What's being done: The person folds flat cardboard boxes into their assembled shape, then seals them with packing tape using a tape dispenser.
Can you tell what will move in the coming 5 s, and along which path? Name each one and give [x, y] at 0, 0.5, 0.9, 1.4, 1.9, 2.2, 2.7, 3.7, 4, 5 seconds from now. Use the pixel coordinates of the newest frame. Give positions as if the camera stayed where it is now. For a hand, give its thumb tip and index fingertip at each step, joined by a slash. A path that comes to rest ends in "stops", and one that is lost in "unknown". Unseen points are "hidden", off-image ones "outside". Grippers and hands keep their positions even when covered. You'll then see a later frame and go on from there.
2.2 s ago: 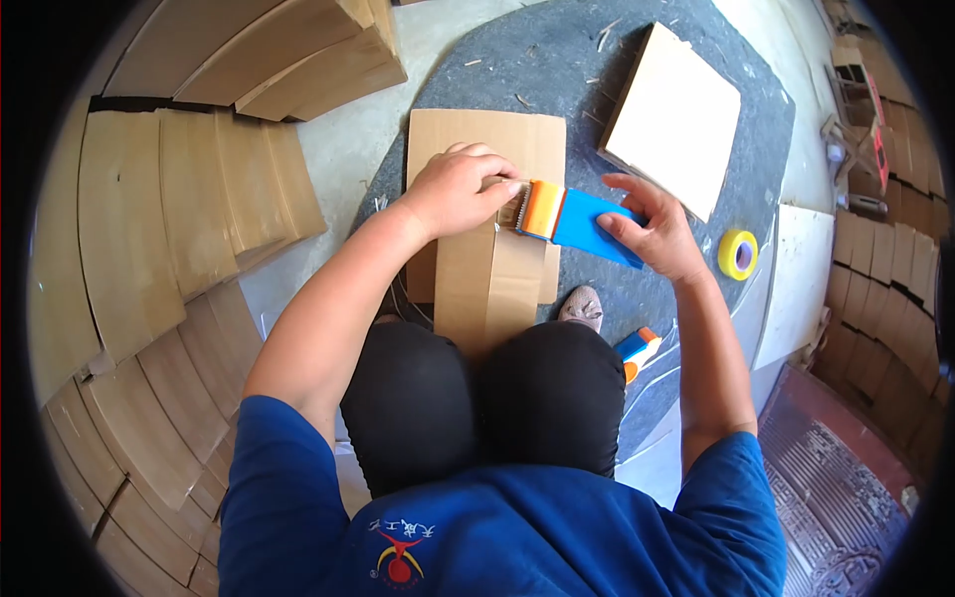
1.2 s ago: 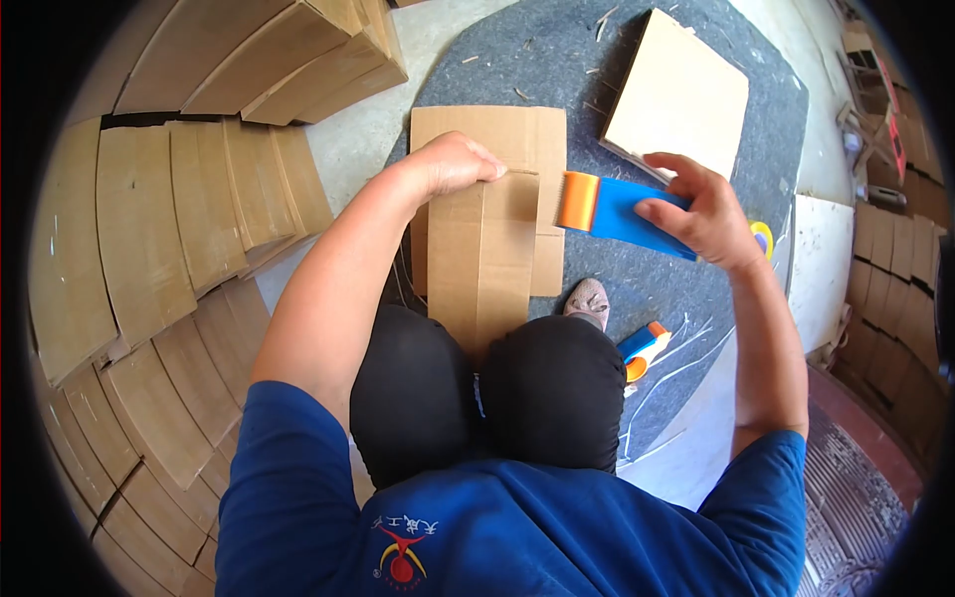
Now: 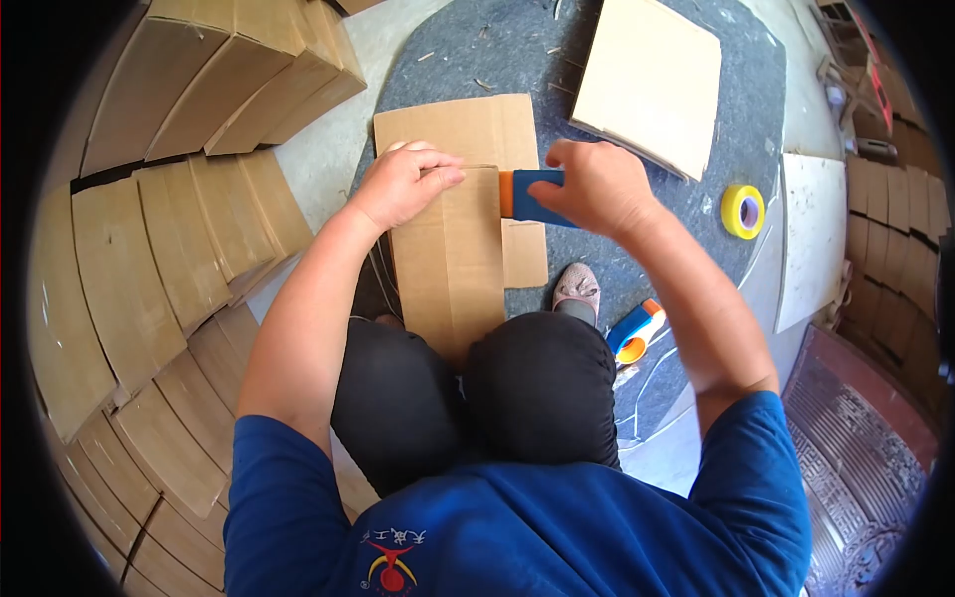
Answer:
blue and orange tape dispenser: [540, 197] [574, 211] [538, 207] [635, 454] [508, 475] [555, 419] [548, 359] [610, 376] [568, 353] [560, 373]
brown cardboard box: [451, 258] [448, 259] [453, 286] [453, 286] [453, 286] [453, 286] [453, 286] [449, 283] [453, 281] [443, 296]
left hand: [456, 176]/[454, 167] [387, 133]/[414, 135] [369, 165]/[348, 160] [368, 513]/[532, 439] [424, 414]/[437, 403] [383, 364]/[385, 362] [396, 311]/[399, 319] [503, 382]/[466, 323] [507, 380]/[471, 321] [444, 361]/[415, 324]
right hand: [543, 187]/[560, 164] [517, 209]/[512, 167] [547, 203]/[557, 182] [670, 491]/[741, 406] [529, 503]/[549, 444] [568, 434]/[583, 389] [560, 366]/[571, 330] [622, 382]/[630, 344] [573, 354]/[590, 330] [518, 385]/[518, 333]

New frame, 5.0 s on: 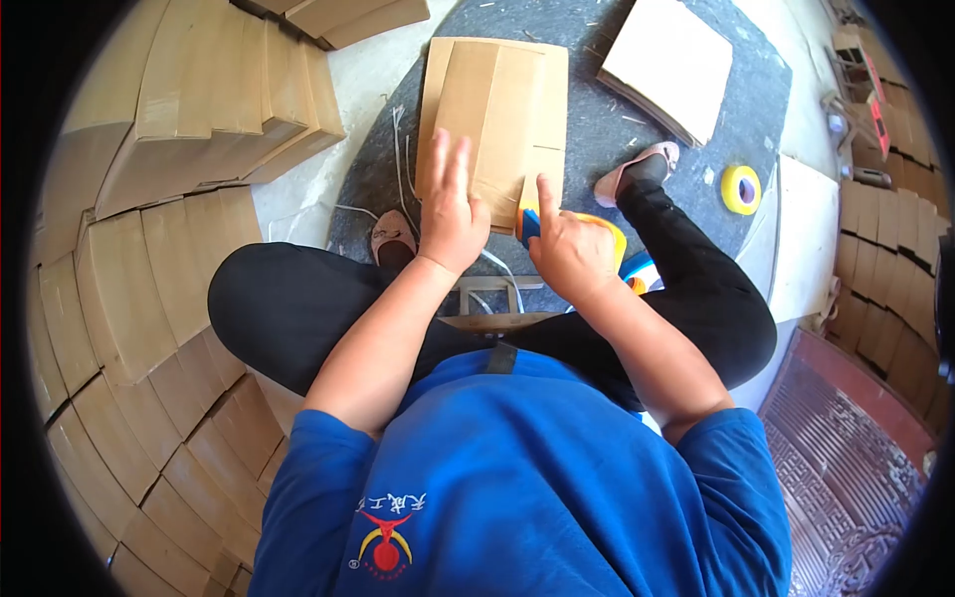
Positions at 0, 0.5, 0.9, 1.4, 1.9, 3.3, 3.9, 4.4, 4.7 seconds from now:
blue and orange tape dispenser: [585, 230] [574, 250] [582, 263] [540, 244] [606, 178] [560, 163] [539, 113] [518, 103] [515, 103]
brown cardboard box: [486, 134] [491, 138] [497, 135] [521, 127] [522, 106] [464, 122] [464, 122] [464, 122] [474, 124]
left hand: [473, 195]/[461, 137] [488, 183]/[435, 153] [443, 136]/[403, 133] [470, 62]/[438, 51] [434, 90]/[410, 78] [455, 116]/[494, 141] [387, 117]/[390, 128] [404, 121]/[407, 129] [414, 142]/[402, 157]
right hand: [539, 242]/[550, 180] [521, 251]/[538, 193] [518, 260]/[532, 252] [543, 241]/[563, 226] [603, 180]/[624, 118] [584, 154]/[580, 110] [542, 95]/[565, 86] [521, 92]/[542, 77] [514, 91]/[537, 75]

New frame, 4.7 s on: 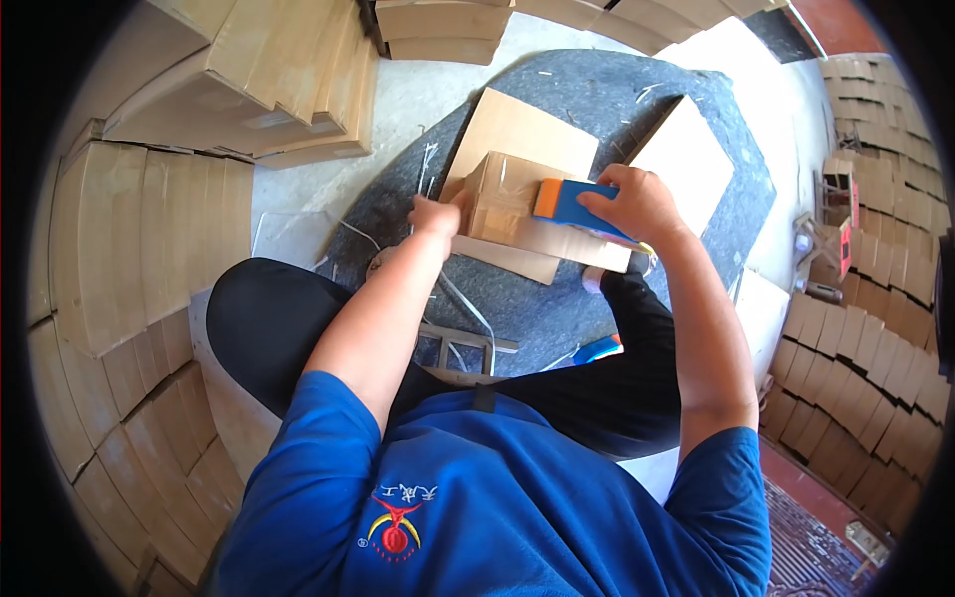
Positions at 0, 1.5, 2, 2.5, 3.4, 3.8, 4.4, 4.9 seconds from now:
blue and orange tape dispenser: [579, 207] [670, 255] [671, 261] [673, 262] [704, 264] [700, 264] [725, 275] [684, 263]
brown cardboard box: [528, 206] [599, 222] [609, 227] [634, 228] stops
left hand: [452, 193]/[432, 201] [503, 169]/[474, 150] [649, 249]/[657, 213] [652, 219]/[638, 220] [649, 232]/[636, 220] [646, 233]/[635, 219] [651, 212]/[635, 218] [650, 230]/[637, 221]
right hand: [586, 199]/[603, 187] [679, 257]/[685, 248] [679, 261]/[686, 247] [683, 267]/[686, 251] [711, 265]/[716, 254] [710, 266]/[715, 256] [736, 275]/[740, 264] [693, 261]/[704, 261]

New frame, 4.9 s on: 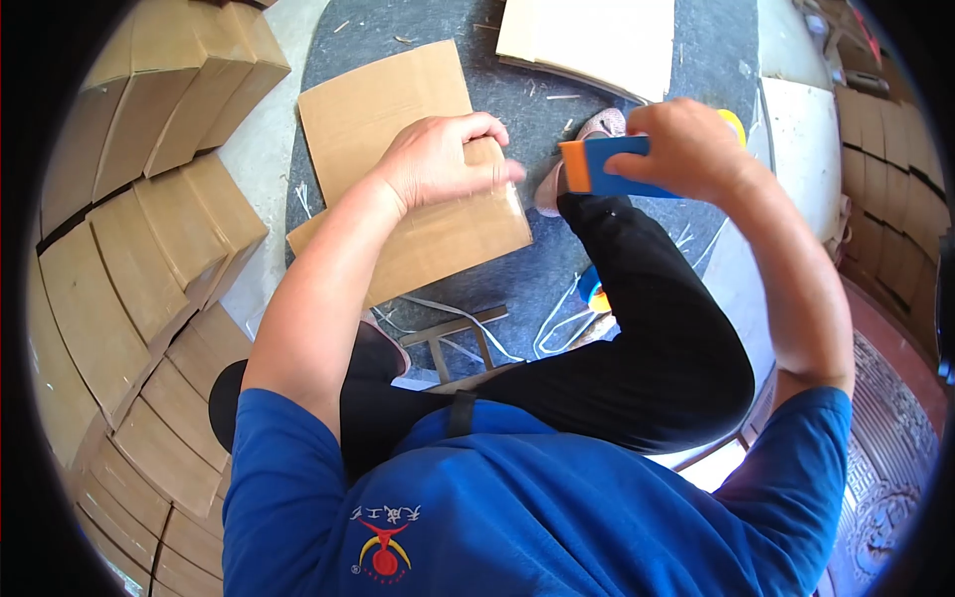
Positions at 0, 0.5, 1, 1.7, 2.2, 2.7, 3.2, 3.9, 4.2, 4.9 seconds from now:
blue and orange tape dispenser: [609, 167] [583, 193] [662, 228] [596, 272] [542, 284] [532, 264] [535, 281] [526, 288] [520, 286] [518, 288]
brown cardboard box: [421, 227] [423, 228] [424, 216] [417, 191] [423, 177] [415, 176] [417, 173] [420, 170] stops
left hand: [512, 159]/[499, 147] [514, 170]/[503, 143] [504, 157]/[515, 125] [484, 291]/[456, 236] [347, 288]/[300, 271] [334, 292]/[324, 261] [336, 295]/[322, 261] [336, 296]/[321, 259] [338, 294]/[321, 255] [340, 289]/[323, 256]
right hand: [620, 160]/[648, 142] [548, 234]/[524, 178] [575, 242]/[574, 191] [510, 267]/[502, 190] [510, 279]/[523, 181] [496, 269]/[495, 195] [496, 279]/[517, 205] [487, 280]/[518, 213] [485, 282]/[521, 216] [484, 281]/[513, 218]

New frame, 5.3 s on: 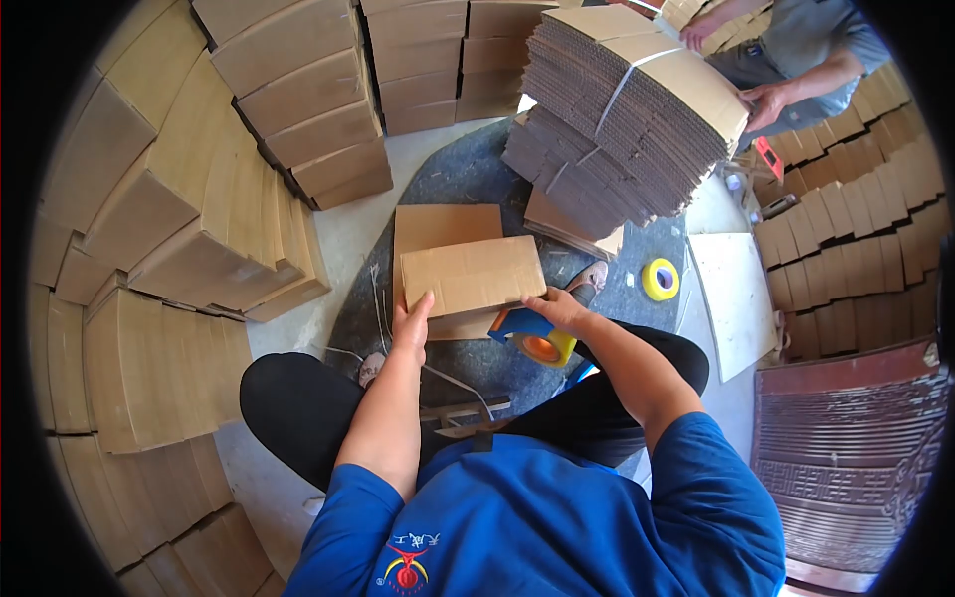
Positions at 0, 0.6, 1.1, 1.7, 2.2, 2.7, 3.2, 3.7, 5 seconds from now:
blue and orange tape dispenser: [533, 333] [536, 315] [539, 299] [445, 427] [230, 382] [403, 315] [488, 287] [511, 255] [502, 290]
brown cardboard box: [473, 276] [473, 279] [471, 241] [222, 312] [142, 364] stops
brown cardboard box: [448, 228] [448, 228] [448, 228] [448, 228] [448, 228] [448, 228] [448, 228] [449, 272] [470, 260]
left hand: [430, 293]/[413, 283] [433, 293]/[413, 286] [424, 271]/[398, 255] [289, 574]/[192, 550] [128, 442]/[113, 464] [170, 425]/[133, 425] [294, 349]/[260, 322] [413, 307]/[411, 303] [472, 320]/[452, 284]

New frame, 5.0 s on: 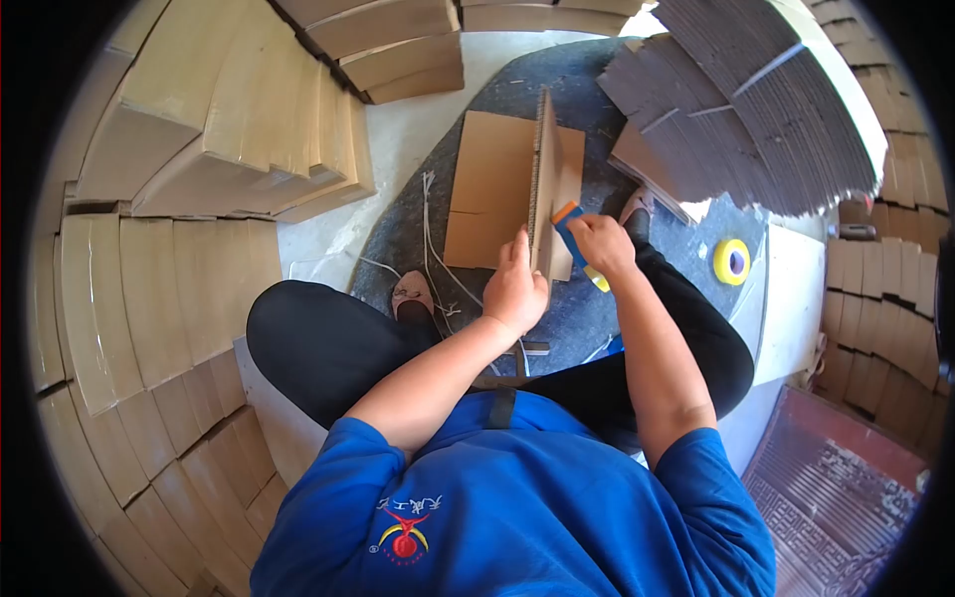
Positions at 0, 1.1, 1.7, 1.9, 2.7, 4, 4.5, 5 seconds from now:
blue and orange tape dispenser: [576, 242] [627, 291] [617, 304] [615, 306] [596, 283] [597, 294] [604, 297] hidden
brown cardboard box: [545, 194] [505, 209] [502, 209] [500, 207] [501, 212] [522, 203] stops
left hand: [535, 273]/[520, 226] [466, 178]/[458, 190] [520, 284]/[512, 263] [514, 251]/[505, 238] [503, 201]/[510, 159] [545, 208]/[530, 161] [544, 220]/[534, 178] [544, 220]/[533, 176]
right hand: [573, 219]/[575, 228] [560, 267]/[566, 272] [548, 269]/[556, 278] [552, 270]/[557, 280] [550, 264]/[560, 281] [512, 287]/[539, 262] [541, 295]/[551, 245] [559, 150]/[575, 138]

